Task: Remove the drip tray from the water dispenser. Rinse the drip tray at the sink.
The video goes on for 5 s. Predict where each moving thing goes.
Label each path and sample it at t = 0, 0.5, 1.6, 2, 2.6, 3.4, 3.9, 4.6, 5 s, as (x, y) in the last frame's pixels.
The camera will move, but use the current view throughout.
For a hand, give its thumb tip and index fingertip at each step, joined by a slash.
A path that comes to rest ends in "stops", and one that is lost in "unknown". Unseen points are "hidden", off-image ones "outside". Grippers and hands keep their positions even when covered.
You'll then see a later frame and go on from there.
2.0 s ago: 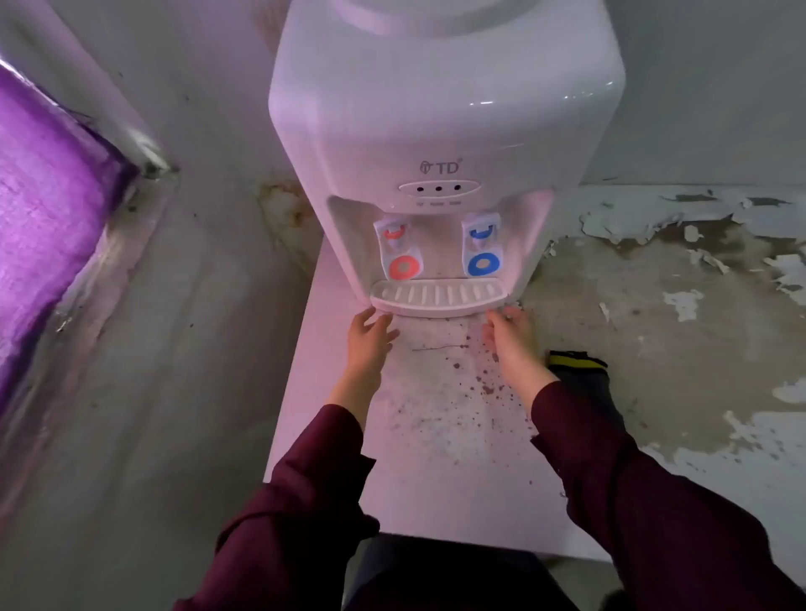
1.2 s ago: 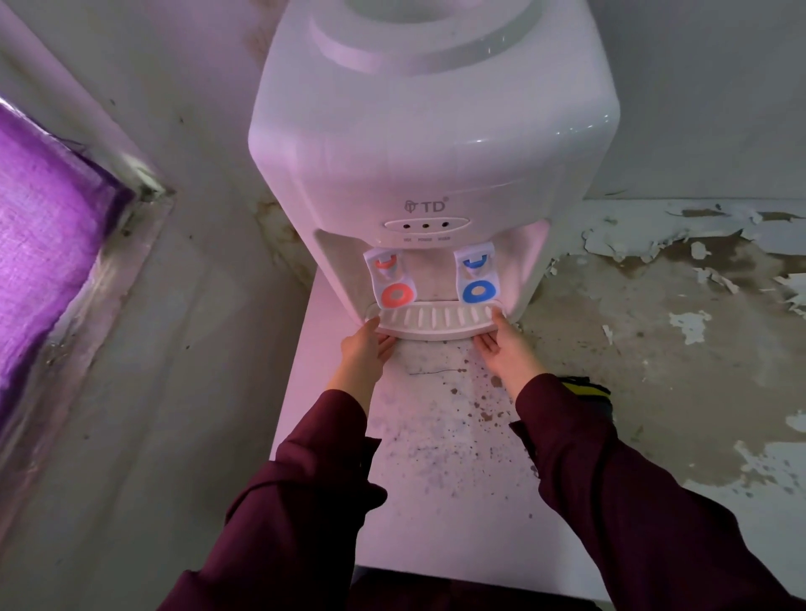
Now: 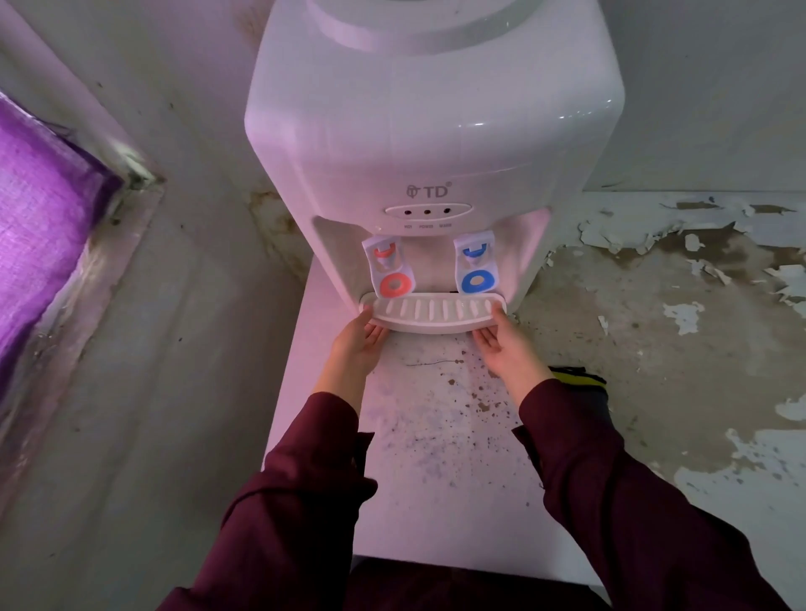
white slotted drip tray: (433, 311) (430, 338) outside outside hidden hidden hidden hidden hidden
left hand: (378, 307)/(380, 315) (364, 340)/(357, 327) outside outside unknown
right hand: (486, 302)/(482, 309) (492, 331)/(494, 316) (280, 561)/(268, 529) outside outside unknown

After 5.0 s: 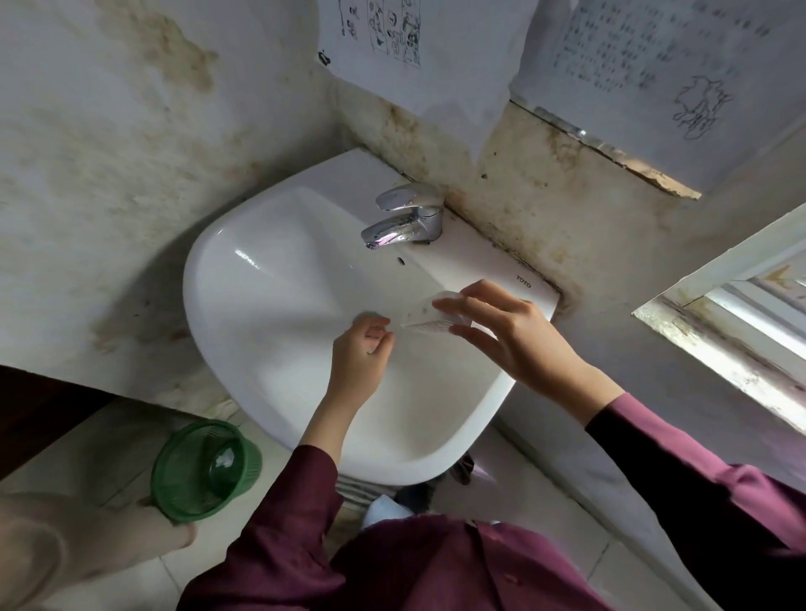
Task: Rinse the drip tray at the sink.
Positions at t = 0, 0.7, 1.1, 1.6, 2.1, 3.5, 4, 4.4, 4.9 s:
white slotted drip tray: (428, 315) (409, 304) (369, 317) (372, 307) (380, 319) (370, 290) (342, 281) (349, 261) (389, 301)
left hand: (389, 334)/(387, 322) (416, 313)/(412, 300) (363, 295)/(346, 313) (356, 274)/(352, 291) (367, 283)/(363, 295) (369, 270)/(352, 280) (343, 266)/(333, 274) (356, 278)/(344, 279) (389, 323)/(384, 296)
right hand: (451, 323)/(437, 298) (424, 307)/(413, 280) (407, 223)/(400, 229) (408, 186)/(401, 192) (387, 262)/(371, 265) (429, 201)/(424, 206) (395, 229)/(384, 198) (370, 222)/(368, 244) (414, 291)/(413, 294)

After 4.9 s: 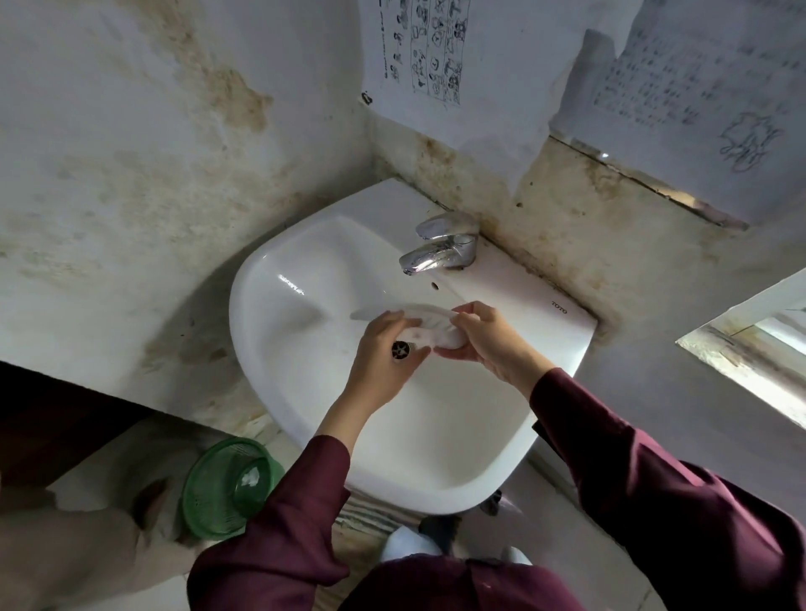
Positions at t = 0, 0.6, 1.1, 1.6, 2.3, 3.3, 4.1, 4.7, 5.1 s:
white slotted drip tray: (426, 326) (412, 320) (416, 298) (414, 301) (434, 274) (421, 306) (414, 331) (538, 382) outside
left hand: (425, 347)/(419, 320) (353, 298)/(356, 299) (350, 281)/(359, 281) (326, 296)/(357, 298) (365, 283)/(364, 273) (352, 308)/(351, 303) (355, 327)/(355, 326) (468, 345)/(474, 345) outside
right hand: (450, 317)/(449, 319) (443, 355)/(458, 314) (451, 330)/(467, 296) (449, 336)/(464, 305) (480, 289)/(503, 265) (471, 312)/(494, 288) (461, 338)/(480, 313) (650, 389)/(613, 419) outside

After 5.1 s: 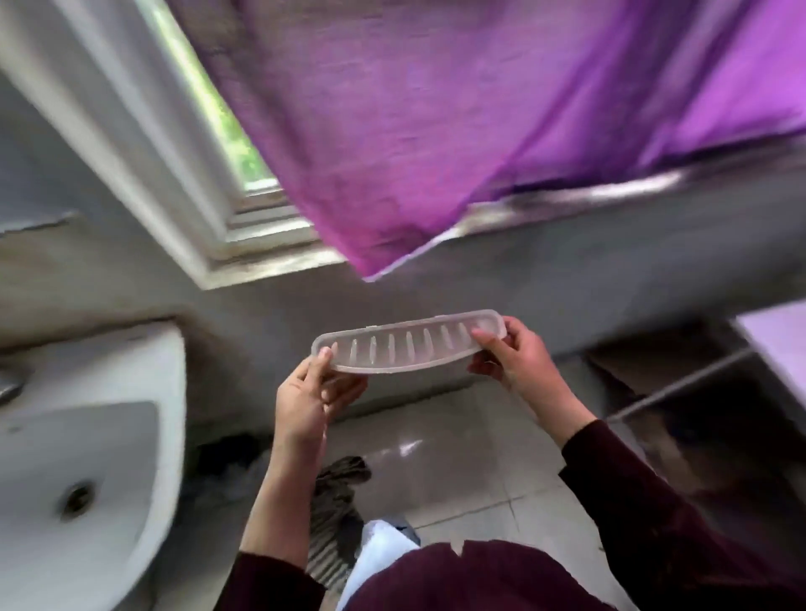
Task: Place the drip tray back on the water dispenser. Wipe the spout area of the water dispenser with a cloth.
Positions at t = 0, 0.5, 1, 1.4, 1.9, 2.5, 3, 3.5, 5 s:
white slotted drip tray: (408, 344) outside outside outside outside outside stops
left hand: (330, 351)/(348, 353) (677, 330)/(669, 330) (795, 294)/(790, 299) outside outside outside outside outside outside
right hand: (472, 331)/(472, 325) outside outside outside outside outside outside outside outside

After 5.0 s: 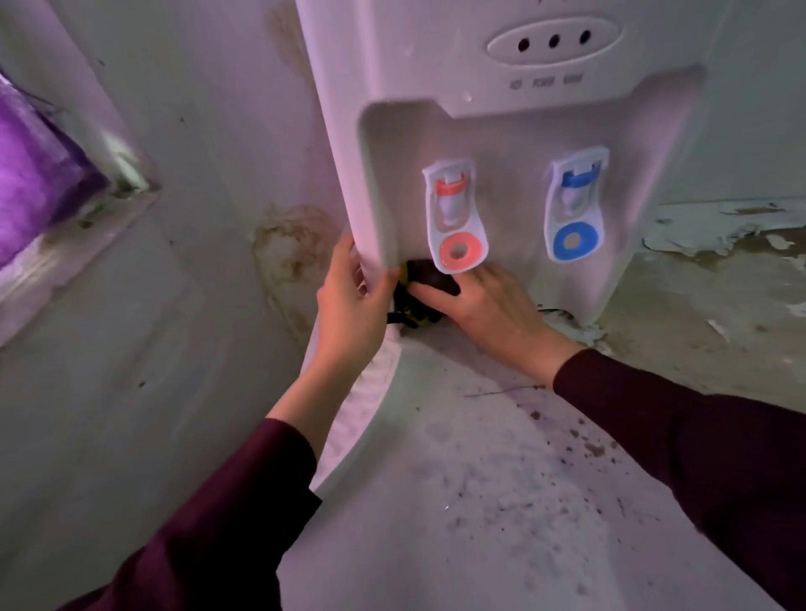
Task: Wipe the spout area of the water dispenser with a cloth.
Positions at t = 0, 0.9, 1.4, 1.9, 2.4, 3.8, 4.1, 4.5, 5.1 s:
dark sock-like cloth with yellow stripe: (422, 292) (421, 320) (455, 294) (493, 311) (471, 313) (414, 332) (415, 313) (449, 324) (489, 324)
left hand: (392, 270)/(370, 234) (391, 276)/(367, 247) (392, 276)/(369, 248) (390, 278)/(367, 251) (388, 278)/(366, 254) (388, 279)/(367, 259) (389, 274)/(369, 258) (388, 274)/(368, 258) (522, 310)/(490, 312)
right hand: (449, 288)/(414, 278) (445, 322)/(417, 322) (479, 289)/(452, 276) (530, 309)/(489, 297) (499, 310)/(464, 301) (407, 311)/(414, 330) (411, 297)/(402, 288) (480, 323)/(468, 309) (509, 363)/(493, 321)

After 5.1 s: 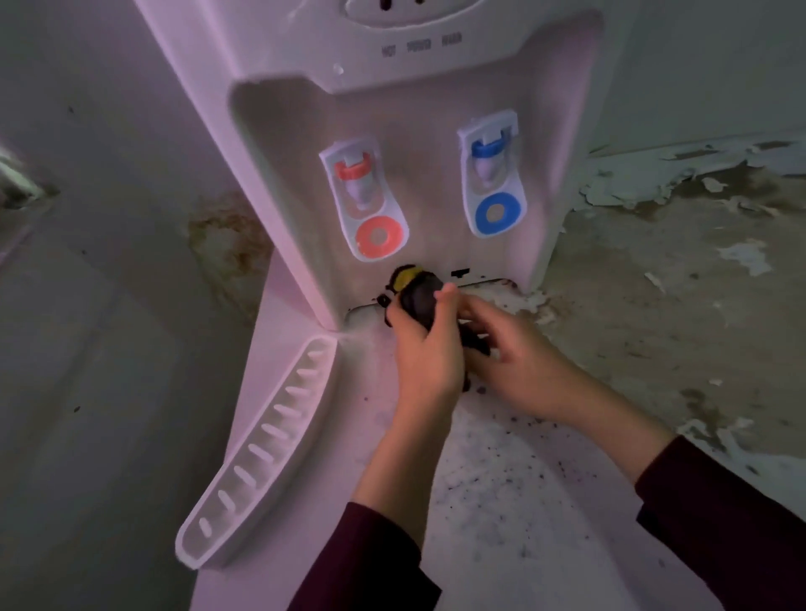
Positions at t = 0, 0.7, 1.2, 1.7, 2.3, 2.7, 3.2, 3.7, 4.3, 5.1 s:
dark sock-like cloth with yellow stripe: (426, 306) (514, 272) (519, 259) (526, 260) (419, 299) (512, 279) (498, 270) (486, 292) (426, 318) (463, 285)
left hand: (455, 290)/(428, 292) (513, 265)/(504, 252) (520, 250)/(514, 244) (518, 246)/(522, 234) (404, 287)/(397, 289) (508, 267)/(504, 270) (484, 253)/(482, 249) (462, 295)/(464, 281) (397, 303)/(416, 287) (326, 275)/(288, 244)
right hand: (445, 346)/(428, 304) (564, 163)/(545, 141) (522, 197)/(550, 149) (528, 205)/(548, 156) (528, 207)/(563, 156) (529, 209)/(553, 159) (527, 208)/(547, 165) (529, 213)/(552, 164) (425, 306)/(422, 288) (453, 273)/(482, 262)

